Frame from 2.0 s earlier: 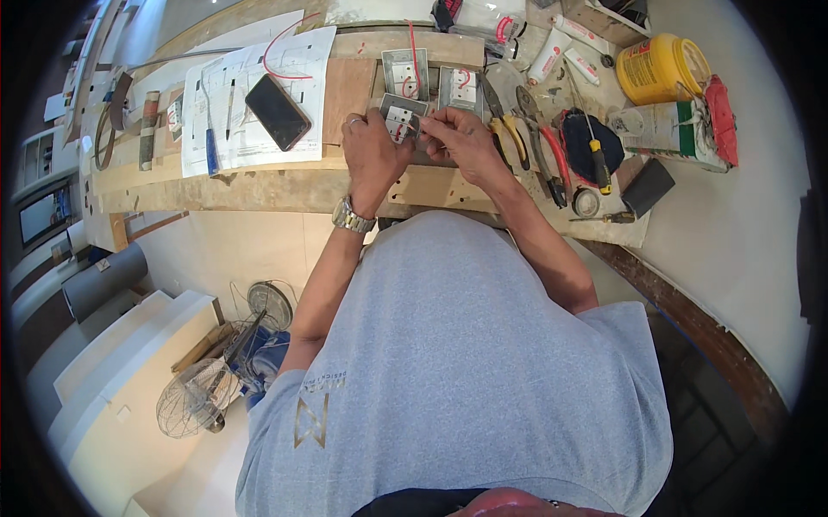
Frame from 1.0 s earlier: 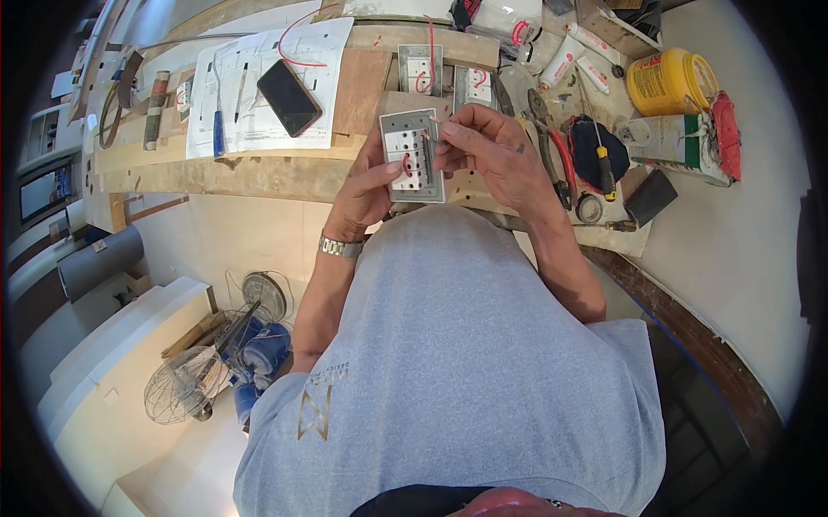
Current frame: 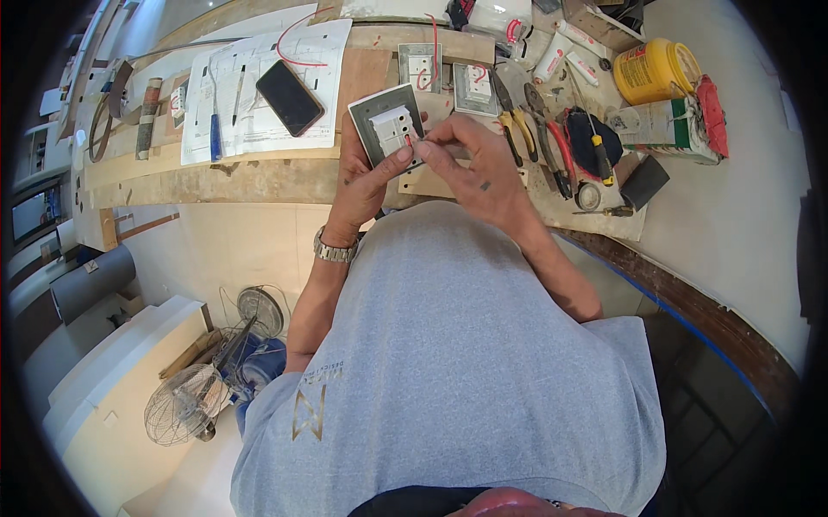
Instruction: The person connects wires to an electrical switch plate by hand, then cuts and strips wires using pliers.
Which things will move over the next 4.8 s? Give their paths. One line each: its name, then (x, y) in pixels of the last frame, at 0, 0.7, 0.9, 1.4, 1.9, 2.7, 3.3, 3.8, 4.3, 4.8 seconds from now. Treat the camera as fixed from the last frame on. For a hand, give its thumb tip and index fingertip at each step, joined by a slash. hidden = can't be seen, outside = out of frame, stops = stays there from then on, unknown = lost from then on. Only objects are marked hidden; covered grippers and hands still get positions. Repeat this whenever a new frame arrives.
short bent black wire: (419, 142) (423, 134) (422, 137) (427, 137) (429, 126) (437, 132) (438, 130) (439, 126) (440, 131) (434, 137)
left hand: (411, 151)/(386, 100) (412, 149)/(378, 92) (416, 147)/(377, 92) (421, 149)/(384, 94) (422, 147)/(388, 94) (425, 146)/(390, 93) (424, 143)/(394, 92) (427, 149)/(392, 89) stops
right hand: (424, 150)/(432, 145) (430, 148)/(433, 135) (429, 147)/(433, 140) (433, 147)/(442, 141) (433, 135)/(430, 133) (435, 142)/(440, 131) (433, 140)/(436, 129) (433, 137)/(433, 138) (441, 137)/(444, 129) (442, 148)/(440, 132)

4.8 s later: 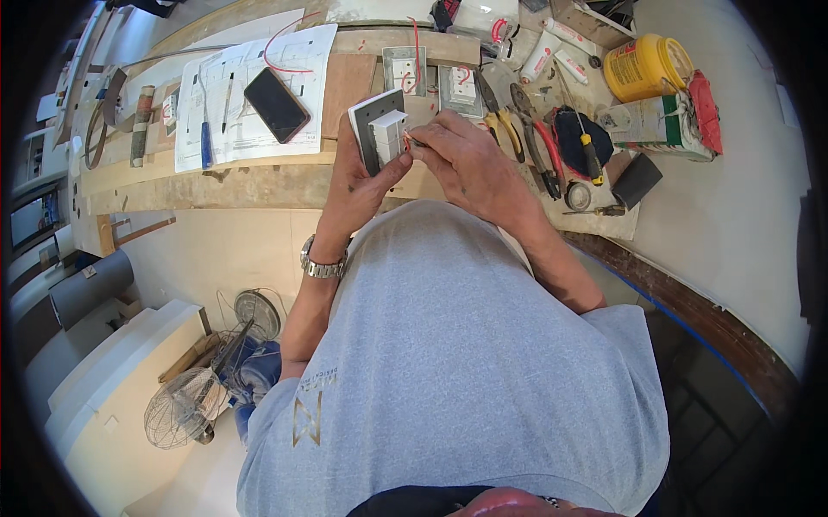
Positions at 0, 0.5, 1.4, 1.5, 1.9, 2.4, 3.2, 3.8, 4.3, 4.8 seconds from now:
grey switch plate with white socket block: (380, 132) (377, 132) (387, 141) (388, 141) (390, 143) (392, 144) (380, 139) (378, 135) (385, 139) (385, 146)
left hand: (410, 156)/(381, 106) (408, 149)/(382, 110) (417, 161)/(390, 122) (418, 161)/(391, 122) (419, 165)/(392, 122) (420, 166)/(393, 121) (410, 159)/(387, 121) (407, 155)/(384, 115) (411, 151)/(390, 116) (385, 147)/(381, 113)

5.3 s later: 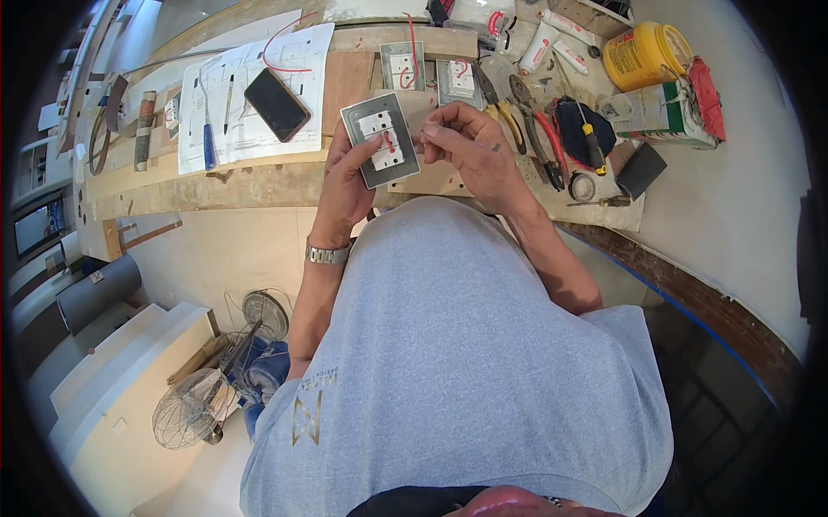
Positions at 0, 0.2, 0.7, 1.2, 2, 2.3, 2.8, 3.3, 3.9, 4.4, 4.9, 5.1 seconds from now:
grey switch plate with white socket block: (380, 140) (381, 135) (387, 132) (378, 116) (381, 124) (384, 128) (388, 131) (362, 144) (349, 160) (360, 164) (362, 152) (362, 148)
short bent black wire: (419, 140) (423, 136) (422, 121) (421, 118) (420, 111) (420, 111) (420, 111) (420, 111) (420, 111) (409, 122) (398, 132) (392, 129)
left hand: (376, 135)/(376, 108) (376, 129)/(380, 105) (371, 132)/(394, 103) (401, 147)/(378, 95) (400, 152)/(383, 104) (403, 151)/(384, 105) (400, 147)/(385, 105) (363, 151)/(360, 112) (344, 160)/(348, 131) (359, 166)/(359, 134) (371, 160)/(360, 123) (369, 156)/(356, 121)
right hand: (430, 130)/(428, 127) (435, 134)/(435, 127) (428, 132)/(428, 117) (407, 128)/(417, 121) (412, 131)/(415, 135) (412, 134)/(421, 133) (413, 134)/(421, 131) (449, 126)/(444, 117) (449, 124)/(433, 119) (425, 115)/(424, 109) (406, 131)/(410, 116) (396, 145)/(397, 124)

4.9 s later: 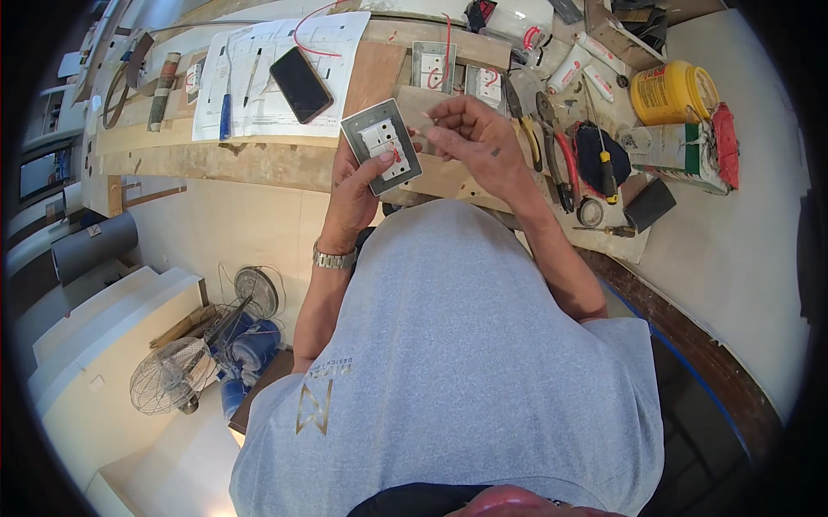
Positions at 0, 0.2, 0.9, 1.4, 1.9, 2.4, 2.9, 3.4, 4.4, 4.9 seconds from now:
grey switch plate with white socket block: (382, 146) (383, 142) (382, 140) (382, 140) (381, 137) (391, 141) (395, 144) (401, 149) (403, 145) (397, 137)
left hand: (390, 155)/(384, 116) (389, 151)/(381, 114) (390, 151)/(380, 115) (398, 151)/(382, 114) (402, 151)/(383, 114) (411, 157)/(393, 118) (418, 159)/(399, 119) (421, 158)/(405, 123) (425, 159)/(408, 122) (424, 154)/(400, 116)
right hand: (430, 132)/(435, 118) (419, 144)/(422, 123) (414, 152)/(419, 136) (419, 149)/(427, 135) (417, 154)/(421, 133) (418, 153)/(420, 138) (428, 146)/(429, 132) (430, 148)/(435, 137) (439, 153)/(434, 134) (436, 147)/(443, 127)

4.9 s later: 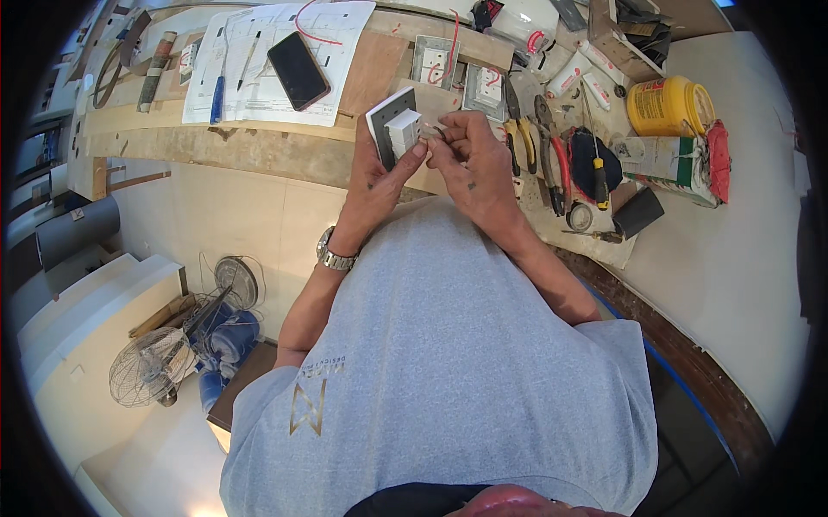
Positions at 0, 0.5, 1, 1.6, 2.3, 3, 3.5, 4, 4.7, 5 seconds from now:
grey switch plate with white socket block: (395, 129) (392, 131) (389, 128) (387, 126) (392, 139) (389, 142) (398, 144) stops
short bent black wire: (437, 132) (427, 138) (425, 131) (418, 137) (416, 142) (411, 144) (417, 147) (422, 151) (422, 159) (428, 145)
left hand: (422, 148)/(399, 108) (414, 159)/(388, 105) (417, 152)/(391, 103) (410, 147)/(394, 104) (404, 145)/(396, 110) (397, 149)/(394, 119) (412, 158)/(400, 116) (434, 164)/(403, 123) (435, 172)/(407, 130) (437, 166)/(403, 124)
right hand: (434, 142)/(443, 122) (434, 146)/(429, 137) (440, 138)/(431, 129) (429, 156)/(427, 140) (426, 158)/(424, 142) (422, 159)/(419, 144) (428, 151)/(421, 141) (435, 154)/(424, 145) (439, 162)/(424, 154) (435, 150)/(429, 142)

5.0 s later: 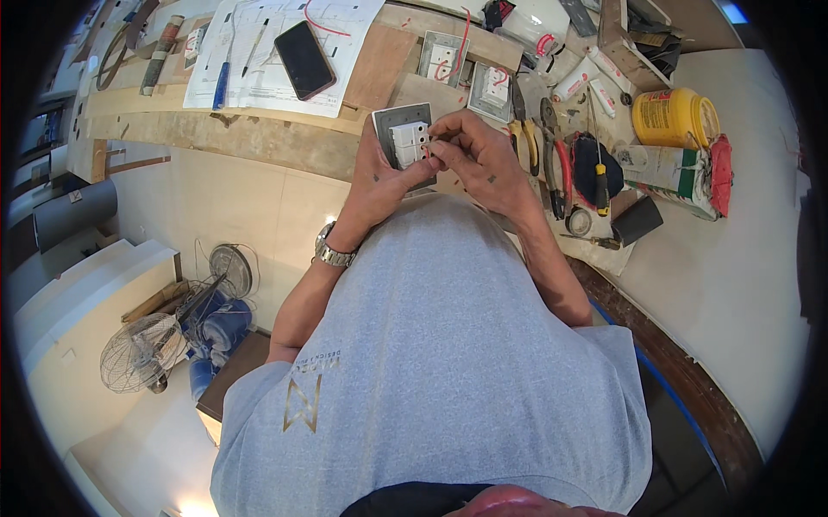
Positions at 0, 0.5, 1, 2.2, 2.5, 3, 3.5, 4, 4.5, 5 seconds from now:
grey switch plate with white socket block: (405, 143) (402, 144) (414, 160) (378, 126) (377, 121) (394, 116) (393, 145) (400, 151) stops
short bent black wire: (432, 141) (424, 150) hidden (409, 123) (407, 119) (430, 120) (418, 144) (425, 147) stops
yellow-handled long-nose pliers: (523, 125) (523, 125) (523, 125) (521, 126) (520, 126) (534, 182) (482, 203) (479, 200) (476, 212) (472, 211)
left hand: (441, 162)/(408, 118) (434, 163)/(406, 119) (445, 189)/(424, 135) (422, 145)/(388, 111) (417, 140)/(383, 108) (426, 142)/(397, 97) (419, 168)/(406, 117) (424, 175)/(413, 121) stops
right hand: (439, 146)/(433, 138) (439, 154)/(429, 139) (441, 174)/(432, 167) (512, 144)/(535, 138) (508, 154)/(527, 145) (548, 195)/(526, 186) (480, 224)/(481, 221) (482, 219)/(476, 219) (487, 220)/(479, 232) (481, 220)/(481, 239)

